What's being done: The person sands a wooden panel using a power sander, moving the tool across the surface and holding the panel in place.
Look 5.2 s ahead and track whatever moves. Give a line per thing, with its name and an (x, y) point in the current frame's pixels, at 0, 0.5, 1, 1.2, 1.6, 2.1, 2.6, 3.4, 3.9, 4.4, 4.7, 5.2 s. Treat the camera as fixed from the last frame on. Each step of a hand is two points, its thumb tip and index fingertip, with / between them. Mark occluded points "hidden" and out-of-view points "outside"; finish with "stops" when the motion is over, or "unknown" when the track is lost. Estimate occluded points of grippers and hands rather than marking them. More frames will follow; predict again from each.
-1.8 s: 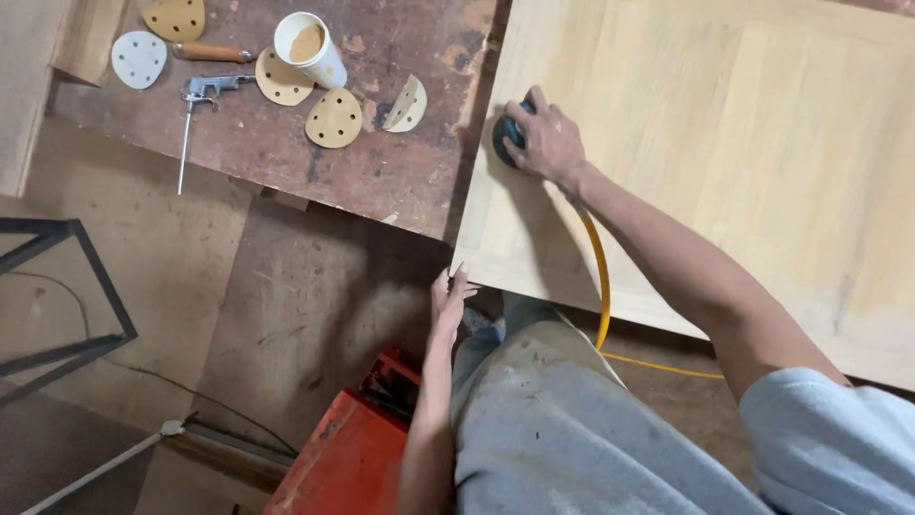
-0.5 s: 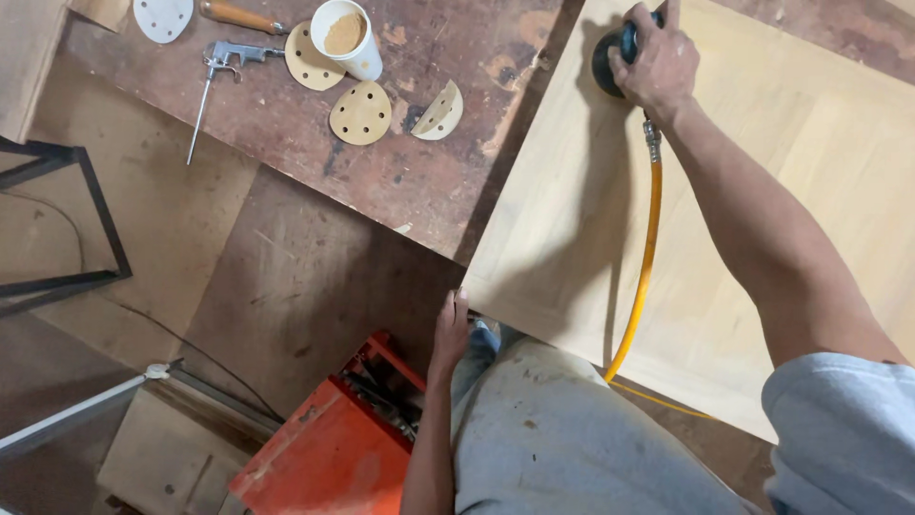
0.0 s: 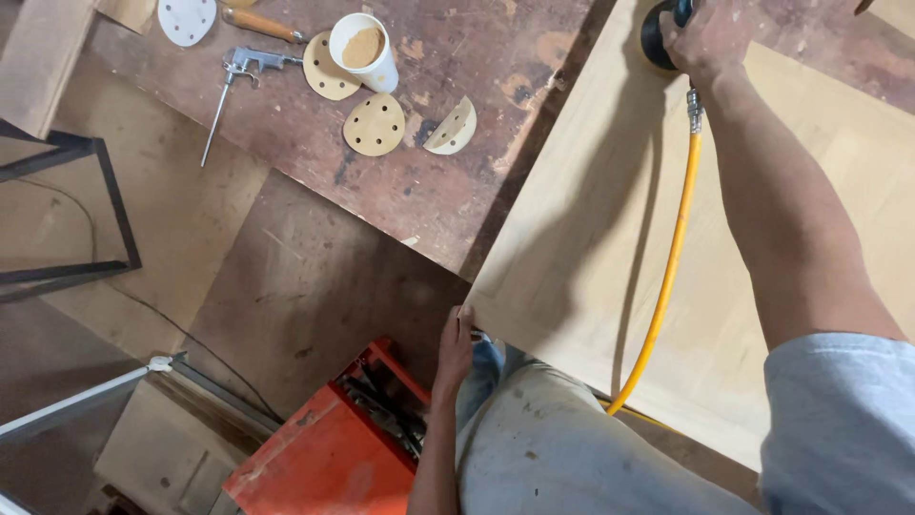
blue and black pneumatic orbital sander: (668, 31) (539, 190) (558, 294) (605, 246) (560, 331) (640, 231) (686, 145) (693, 51) (631, 165) (571, 279) (650, 145) (715, 90)
left hand: (466, 308)/(473, 324) (466, 305)/(463, 299) (472, 302)/(466, 296) (470, 301)/(469, 293) (471, 303)/(469, 295) (468, 304)/(477, 303) (467, 306)/(462, 298) (461, 307)/(470, 322) (464, 308)/(473, 307) (468, 305)/(463, 296) (467, 307)/(458, 299) (501, 297)/(466, 279)
right hand: (682, 26)/(668, 21) (527, 205)/(533, 178) (544, 307)/(551, 288) (594, 252)/(607, 231) (549, 347)/(555, 328) (626, 228)/(650, 214) (677, 133)/(701, 118) (696, 24)/(725, 45) (619, 166)/(638, 141) (560, 294)/(567, 272) (634, 143)/(660, 123) (683, 89)/(717, 87)

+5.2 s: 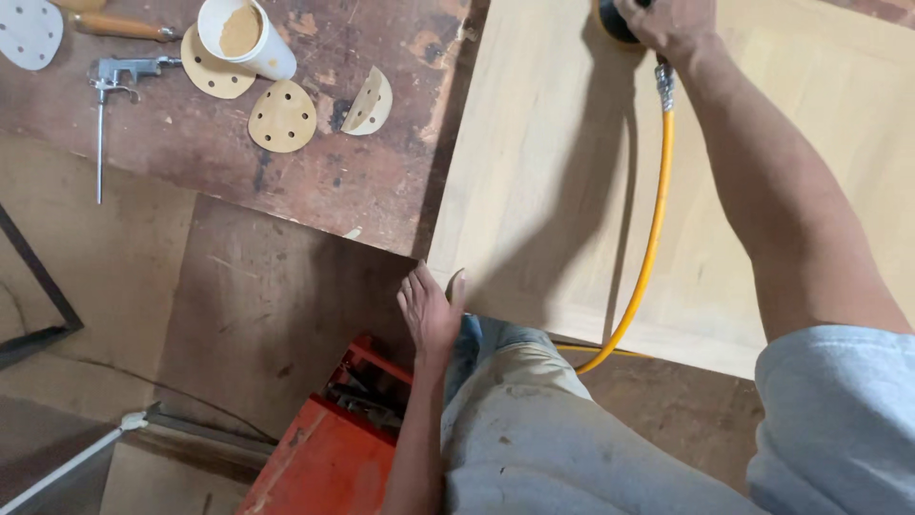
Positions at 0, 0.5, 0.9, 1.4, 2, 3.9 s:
blue and black pneumatic orbital sander: (626, 14) (608, 199) (586, 302) (664, 304) (692, 244) (673, 4)
left hand: (460, 274)/(421, 264) (455, 243)/(425, 243) (447, 241)/(430, 244) stops
right hand: (594, 20)/(628, 10) (596, 201)/(619, 177) (571, 317)/(581, 290) (651, 309)/(673, 289) (681, 239)/(708, 227) outside

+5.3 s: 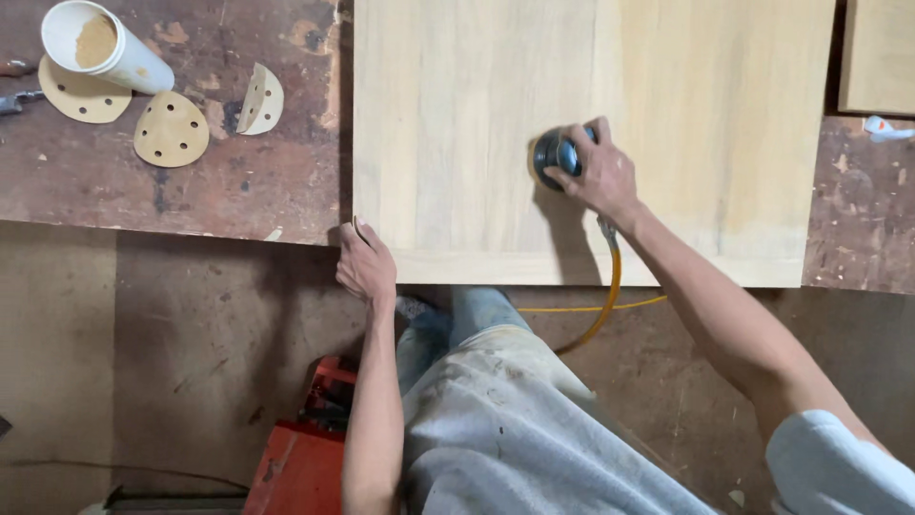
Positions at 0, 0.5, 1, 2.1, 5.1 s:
blue and black pneumatic orbital sander: (560, 156) (532, 90) (503, 25) (635, 218) hidden

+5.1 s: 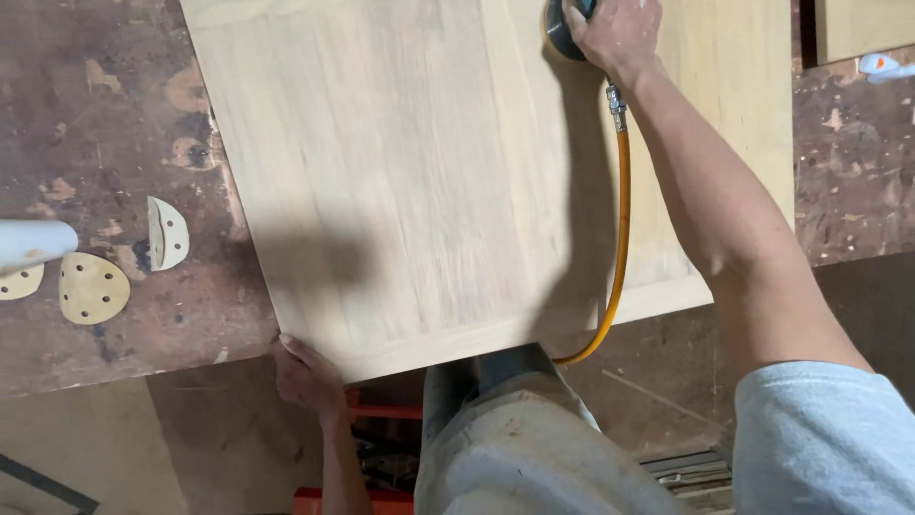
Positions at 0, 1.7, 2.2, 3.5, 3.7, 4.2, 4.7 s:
blue and black pneumatic orbital sander: hidden hidden (581, 231) (687, 102) (677, 46) outside (617, 5)
left hand: (281, 341)/(303, 351) (282, 324)/(301, 337) (285, 322)/(280, 326) (282, 331)/(291, 334) (279, 331)/(283, 331) (277, 334)/(280, 336) (283, 334)/(293, 341)

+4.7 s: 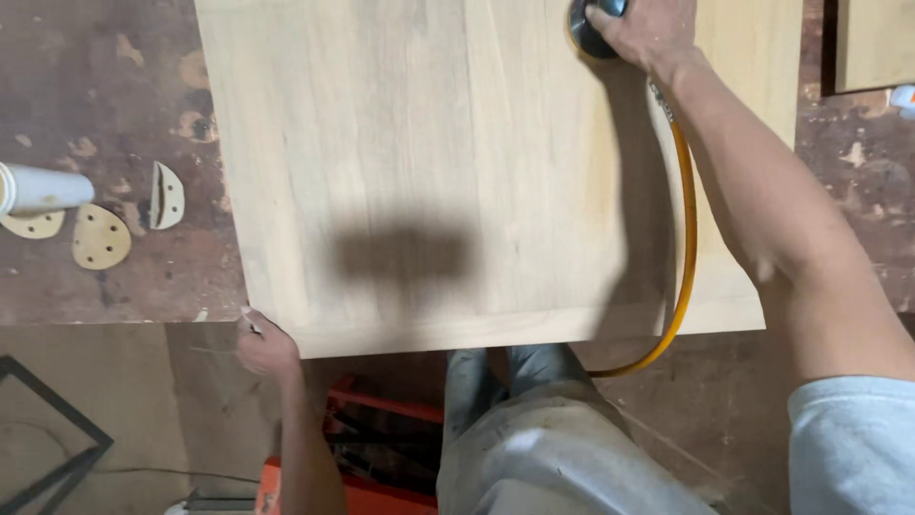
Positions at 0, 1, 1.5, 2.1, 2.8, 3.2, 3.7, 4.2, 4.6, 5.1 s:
blue and black pneumatic orbital sander: (598, 21) (587, 242) (591, 33) (562, 33) (687, 246) (706, 278) (708, 164) (701, 37) outside outside
left hand: (245, 308)/(257, 317) (244, 308)/(250, 310) (243, 307)/(255, 311) (244, 303)/(265, 321) (244, 299)/(252, 299) (246, 303)/(258, 307) (319, 330)/(324, 356) (343, 335)/(346, 347) (339, 338)/(342, 355) (338, 338)/(341, 352)
right hand: (588, 19)/(617, 1) (577, 255)/(589, 225) (576, 32)/(618, 1) (551, 50)/outside (666, 247)/(698, 222) (694, 280)/(728, 253) (694, 172)/(720, 137) (687, 44)/(711, 0) outside outside

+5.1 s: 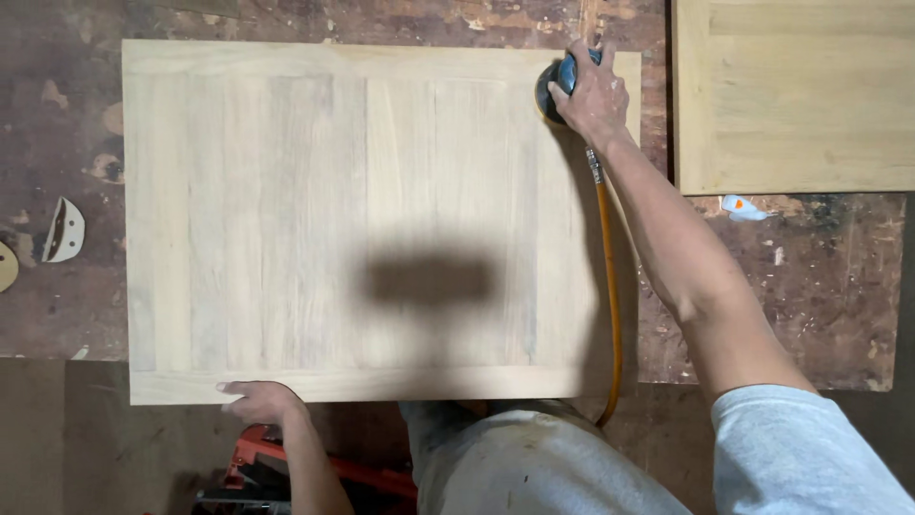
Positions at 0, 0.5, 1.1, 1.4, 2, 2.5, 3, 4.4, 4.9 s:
blue and black pneumatic orbital sander: (563, 86) (601, 81) (523, 113) (574, 66) (594, 80) (640, 157) (618, 329) (585, 112) (578, 295)
left hand: (217, 390)/(225, 404) (220, 387)/(231, 399) (219, 387)/(230, 396) (220, 390)/(229, 401) (219, 389)/(224, 403) (221, 389)/(233, 389) (235, 378)/(234, 385) (229, 387)/(232, 397) (231, 379)/(230, 396)
right hand: (550, 84)/(570, 54) (588, 74)/(615, 43) (520, 133)/(524, 90) (561, 75)/(587, 27) (580, 87)/(605, 45) (625, 155)/(658, 128) (600, 337)/(624, 311) (576, 101)/(618, 100) (564, 311)/(573, 277)

